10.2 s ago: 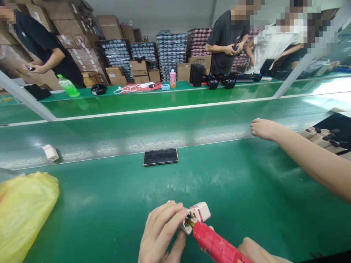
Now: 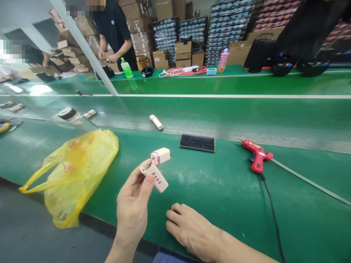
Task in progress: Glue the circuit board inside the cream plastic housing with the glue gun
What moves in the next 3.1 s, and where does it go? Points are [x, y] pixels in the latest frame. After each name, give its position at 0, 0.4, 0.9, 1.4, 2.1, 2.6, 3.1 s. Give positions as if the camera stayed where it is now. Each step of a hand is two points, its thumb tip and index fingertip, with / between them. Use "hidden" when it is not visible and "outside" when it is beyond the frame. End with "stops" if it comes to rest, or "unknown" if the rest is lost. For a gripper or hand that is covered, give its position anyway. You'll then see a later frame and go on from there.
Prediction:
cream plastic housing with wired cap: [155, 169] [157, 171] [139, 176] [152, 175] [152, 176] [153, 175] hidden
left hand: [153, 172]/[151, 162] [156, 172]/[152, 162] [134, 181]/[134, 169] [147, 178]/[147, 167] [149, 178]/[149, 167] [151, 179]/[150, 168] unknown
right hand: [172, 235]/[174, 235] [169, 244]/[165, 229] [188, 219]/[184, 225] [180, 224]/[178, 232] [179, 220]/[179, 230] [195, 231]/[194, 236] [324, 101]/[332, 95]

